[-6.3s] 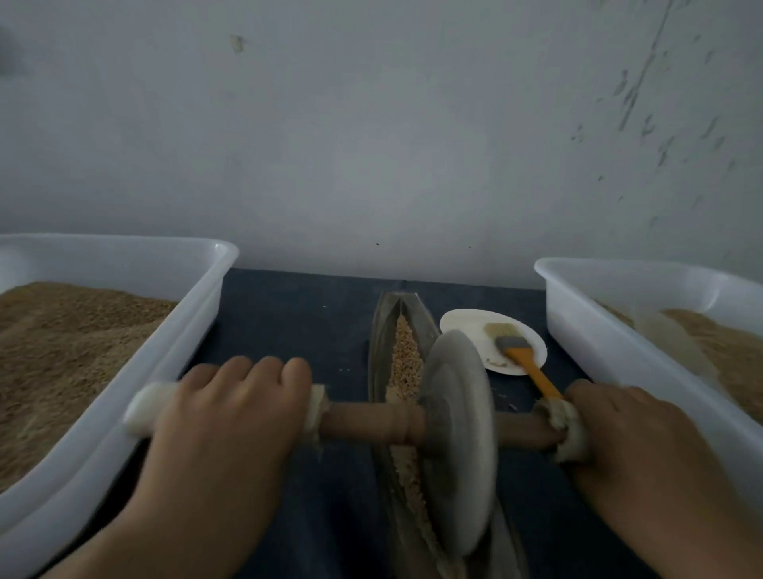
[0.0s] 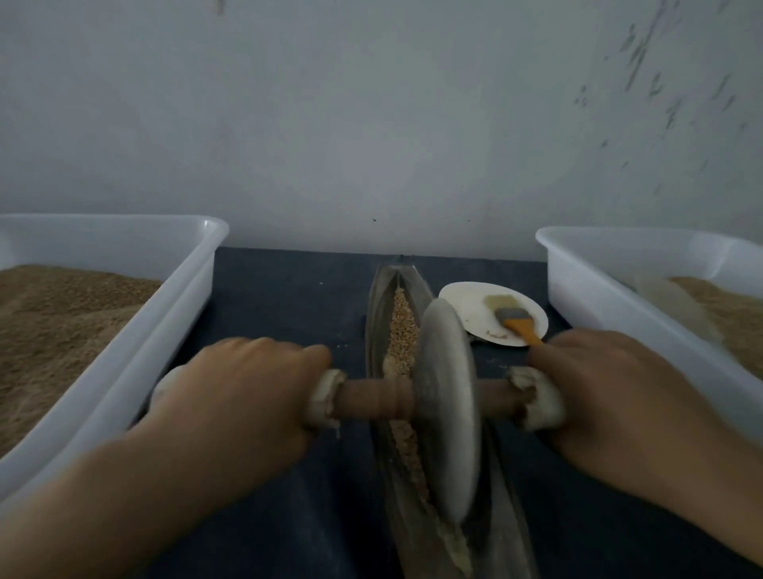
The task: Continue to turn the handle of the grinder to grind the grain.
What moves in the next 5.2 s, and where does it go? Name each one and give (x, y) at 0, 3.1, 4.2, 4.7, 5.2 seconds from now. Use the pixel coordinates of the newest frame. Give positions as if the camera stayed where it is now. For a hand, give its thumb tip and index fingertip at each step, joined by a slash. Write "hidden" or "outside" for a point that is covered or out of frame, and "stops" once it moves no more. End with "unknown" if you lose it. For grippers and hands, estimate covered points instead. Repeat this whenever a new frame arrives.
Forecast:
metal grinding wheel with wooden handle: (446, 404) (454, 410) (418, 358) (434, 358) (424, 351)
left hand: (312, 400)/(296, 390) (306, 401)/(286, 392) (284, 380)/(282, 372) (275, 387)/(281, 366) (296, 345)/(285, 348)
right hand: (535, 441)/(551, 407) (551, 444)/(552, 403) (518, 357)/(515, 335) (515, 384)/(518, 353) (522, 369)/(519, 343)

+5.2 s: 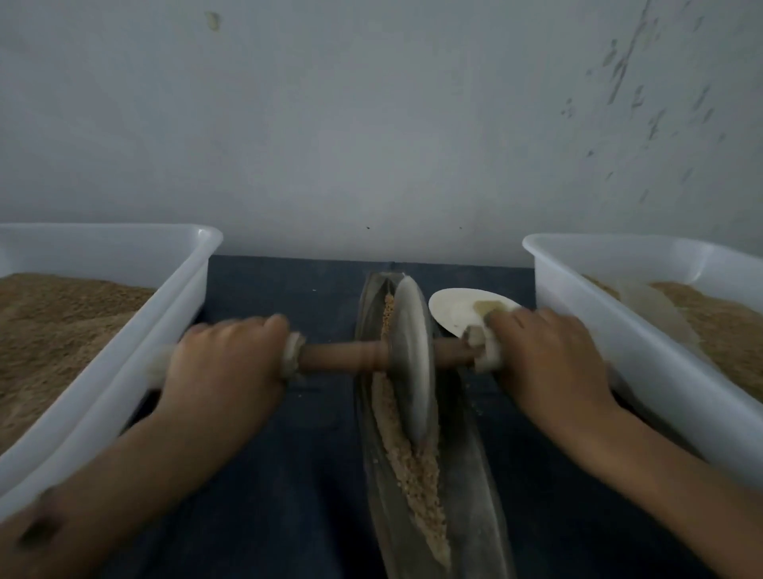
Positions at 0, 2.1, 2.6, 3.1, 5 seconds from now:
metal grinding wheel with wooden handle: (411, 356) (414, 367) (406, 351) (428, 385) (444, 415)
left hand: (286, 351)/(276, 353) (263, 375)/(252, 373) (262, 361)/(255, 358) (257, 362)/(254, 352) (286, 431)/(273, 414)
right hand: (508, 372)/(504, 347) (529, 379)/(525, 360) (516, 358)/(518, 342) (532, 406)/(531, 381) (532, 456)/(545, 422)

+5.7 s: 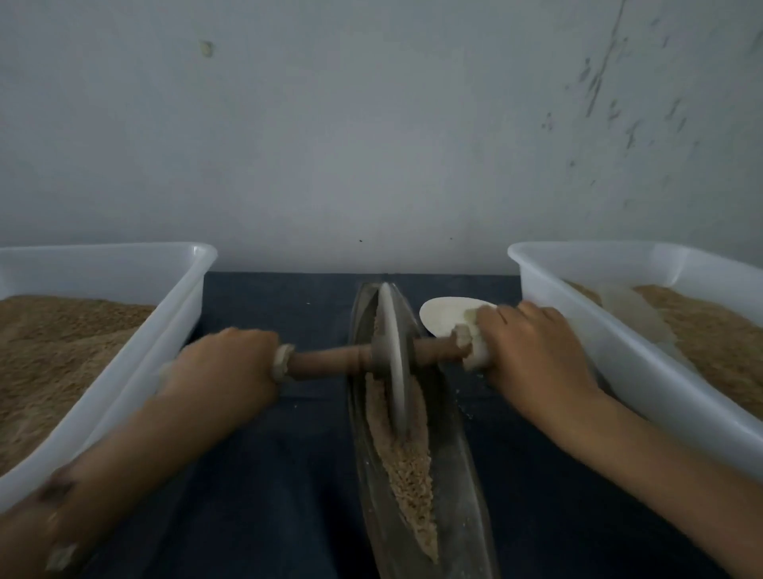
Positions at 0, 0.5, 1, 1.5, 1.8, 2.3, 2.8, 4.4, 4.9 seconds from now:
metal grinding wheel with wooden handle: (392, 356) (404, 372) (398, 356) (404, 361) (392, 318) (415, 415) (379, 339) (399, 365) (418, 392)
left hand: (267, 368)/(266, 370) (308, 364)/(298, 365) (304, 349)/(297, 345) (312, 355)/(301, 352) (303, 321)/(300, 313) (294, 449)/(275, 420) (295, 352)/(289, 348) (288, 379)/(274, 381) (275, 408)/(263, 392)
right hand: (485, 361)/(479, 334) (491, 394)/(485, 364) (474, 352)/(468, 338) (488, 370)/(478, 348) (473, 305)/(469, 304) (549, 444)/(532, 406) (477, 335)/(471, 317) (512, 367)/(503, 343) (530, 423)/(522, 389)

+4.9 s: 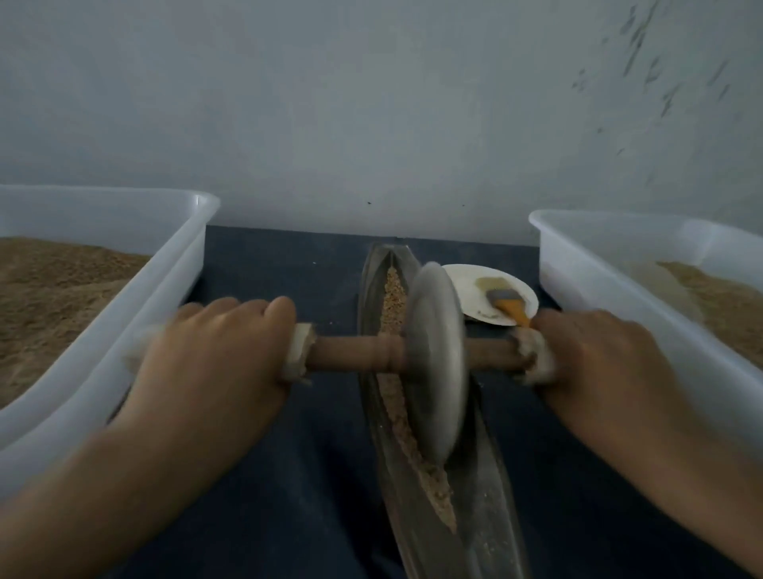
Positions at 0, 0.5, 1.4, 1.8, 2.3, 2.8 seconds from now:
metal grinding wheel with wooden handle: (434, 357) (432, 314) (431, 344) (409, 303) (442, 362) (400, 309)
left hand: (283, 365)/(271, 347) (266, 319)/(285, 293) (311, 352)/(317, 323) (304, 306)/(298, 294) (300, 386)/(312, 350) (309, 313)/(301, 307)
right hand: (547, 394)/(543, 360) (506, 332)/(502, 308) (516, 375)/(519, 352) (496, 311)/(500, 299) (510, 399)/(503, 361) (492, 317)/(490, 293)

